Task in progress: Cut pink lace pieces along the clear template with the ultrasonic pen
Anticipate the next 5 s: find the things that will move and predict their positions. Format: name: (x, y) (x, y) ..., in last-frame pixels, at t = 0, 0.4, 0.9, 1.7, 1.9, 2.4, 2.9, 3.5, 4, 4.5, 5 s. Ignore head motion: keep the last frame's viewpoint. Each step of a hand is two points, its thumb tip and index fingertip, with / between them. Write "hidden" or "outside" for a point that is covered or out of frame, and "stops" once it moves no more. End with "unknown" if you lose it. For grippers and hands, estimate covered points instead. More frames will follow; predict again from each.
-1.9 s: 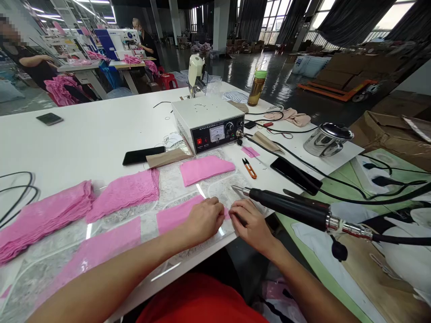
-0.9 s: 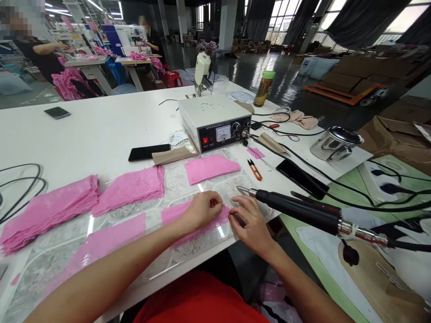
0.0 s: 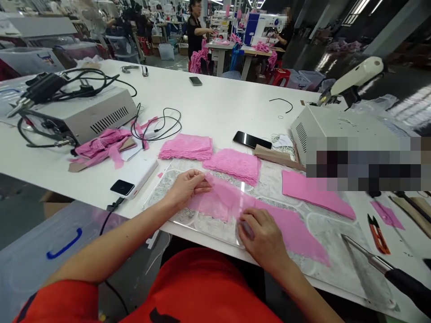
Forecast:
black ultrasonic cutting pen: (418, 292) (418, 292) (418, 292) (418, 292) (418, 292) outside outside outside outside outside outside
sheer pink fabric piece: (222, 196) (220, 192) (207, 198) (209, 199) (201, 186) stops
left hand: (209, 173)/(203, 177) (194, 176)/(190, 180) (173, 195)/(173, 200) (194, 209)/(204, 198) (212, 210)/(226, 203) (294, 237)/(309, 237) (302, 251)/(324, 250) unknown
right hand: (242, 222)/(239, 221) (246, 200)/(242, 201) (230, 217)/(225, 220) (259, 203)/(252, 194) (314, 230)/(308, 223) (430, 298)/outside outside outside outside outside outside

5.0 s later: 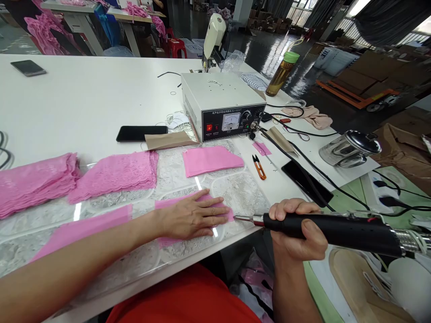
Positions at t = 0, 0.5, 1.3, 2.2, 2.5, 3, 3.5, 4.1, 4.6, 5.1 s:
black ultrasonic cutting pen: (329, 231) (321, 244) (221, 278) (284, 257) (261, 261) (158, 310) (317, 261) (322, 263) (302, 252) (289, 247)
left hand: (215, 235)/(232, 221) (185, 227)/(203, 214) (161, 251)/(172, 238) (166, 237)/(181, 220) (162, 239)/(178, 223) (155, 255)/(173, 238) (167, 257)/(184, 235) (177, 256)/(194, 234) (175, 239)/(190, 224) (174, 235)/(184, 219)
right hand: (304, 222)/(299, 214) (317, 231)/(308, 218) (252, 238)/(244, 218) (287, 233)/(276, 213) (279, 239)/(267, 217) (224, 246)/(216, 226) (308, 235)/(302, 217) (309, 239)/(304, 219) (312, 246)/(315, 231) (309, 243)/(313, 224)

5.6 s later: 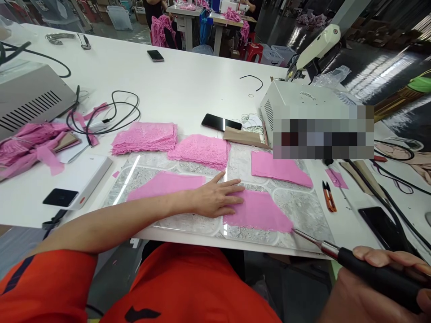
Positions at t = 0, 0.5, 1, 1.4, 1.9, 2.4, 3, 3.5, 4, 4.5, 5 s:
black ultrasonic cutting pen: (391, 283) (364, 264) (323, 251) (320, 252) (311, 250) (279, 237) (269, 231) (262, 227) (259, 227) (246, 221) (194, 212)
left hand: (234, 212)/(242, 203) (235, 214)/(243, 204) (235, 215)/(241, 204) (235, 215)/(242, 204) (227, 199)/(235, 194) (177, 222)/(193, 210) (177, 222)/(191, 213) (177, 223)/(191, 212) (176, 225)/(191, 212) (137, 197)/(159, 197) (130, 195)/(155, 195)
right hand: (410, 295)/(429, 280) (360, 275)/(355, 245) (299, 243)/(295, 227) (292, 242)/(287, 229) (299, 249)/(297, 230) (263, 234)/(258, 216) (252, 227)/(248, 209) (243, 222)/(241, 207) (238, 219)/(238, 211) (244, 224)/(240, 204) (193, 211)/(186, 192)

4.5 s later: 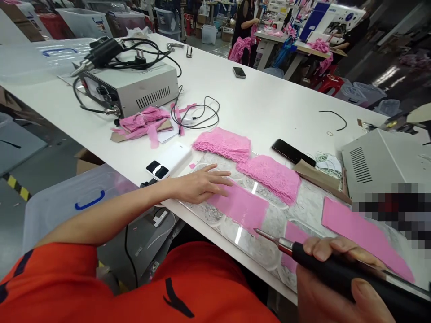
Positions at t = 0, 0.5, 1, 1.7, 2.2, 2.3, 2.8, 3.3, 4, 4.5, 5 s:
black ultrasonic cutting pen: (360, 285) (304, 243) (271, 214) (250, 199) (249, 198) (249, 199) (327, 230) (378, 284) (402, 254) (392, 246) (384, 242)
left hand: (213, 191)/(229, 199) (199, 184)/(220, 194) (190, 187)/(211, 192) (192, 188)/(211, 193) (192, 190)/(210, 193) (192, 189)/(210, 193) (188, 193)/(211, 194) (193, 197)/(212, 197) (248, 211)/(262, 209) (255, 215)/(266, 212) (255, 216)/(266, 212)
right hand: (353, 286)/(354, 261) (298, 241)/(295, 218) (253, 203)/(253, 189) (231, 191)/(233, 179) (227, 190)/(231, 183) (227, 190)/(230, 185) (300, 218)/(298, 204) (343, 264)/(341, 245) (353, 227)/(364, 216) (348, 221)/(358, 212) (341, 216)/(349, 209)

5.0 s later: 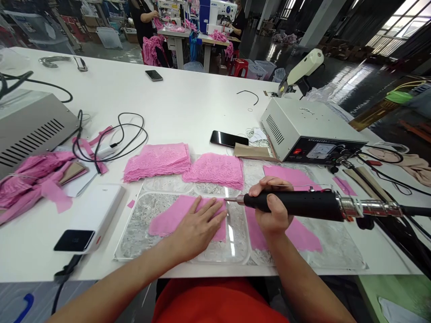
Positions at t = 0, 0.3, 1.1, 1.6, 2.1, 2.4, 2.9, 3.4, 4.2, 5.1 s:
black ultrasonic cutting pen: (296, 204) (293, 207) (228, 189) (223, 187) (221, 188) (219, 191) (184, 215) (181, 215) (203, 198) (207, 195)
left hand: (217, 224)/(226, 213) (218, 227)/(226, 215) (160, 244)/(169, 228) (153, 250)/(161, 235) (151, 250)/(161, 236) (151, 254)/(159, 240) stops
right hand: (268, 195)/(270, 186) (264, 197)/(268, 194) (203, 185)/(206, 179) (202, 184)/(204, 178) (200, 185)/(205, 181) (196, 188)/(199, 183) (162, 215)/(163, 207) (158, 216)/(161, 209) (183, 198)/(186, 194) (186, 193)/(189, 189)

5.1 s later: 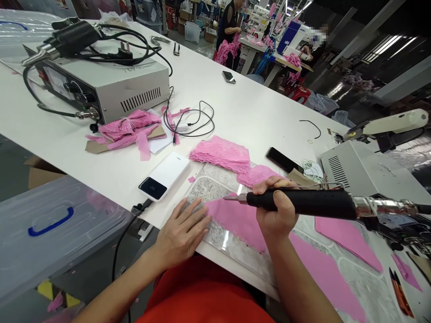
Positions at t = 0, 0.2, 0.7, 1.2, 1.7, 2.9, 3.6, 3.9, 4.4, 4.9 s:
black ultrasonic cutting pen: (304, 203) (318, 201) (309, 201) (306, 200) (325, 200) (332, 210) (360, 226) (357, 225) (387, 241) (383, 238)
left hand: (203, 227)/(214, 218) (212, 227)/(220, 217) (221, 230)/(227, 217) (222, 230)/(227, 217) (221, 228)/(229, 218) (237, 219)/(243, 204) (236, 218)/(241, 204) (236, 217)/(242, 204) (236, 215)/(242, 204) (266, 268)/(274, 253)
right hand: (275, 191)/(276, 189) (290, 190)/(291, 188) (281, 190)/(283, 187) (279, 190)/(282, 187) (295, 189)/(297, 186) (301, 196)/(304, 196) (326, 210)/(328, 207) (323, 208)/(324, 207) (348, 221)/(348, 217) (354, 219)/(351, 216)

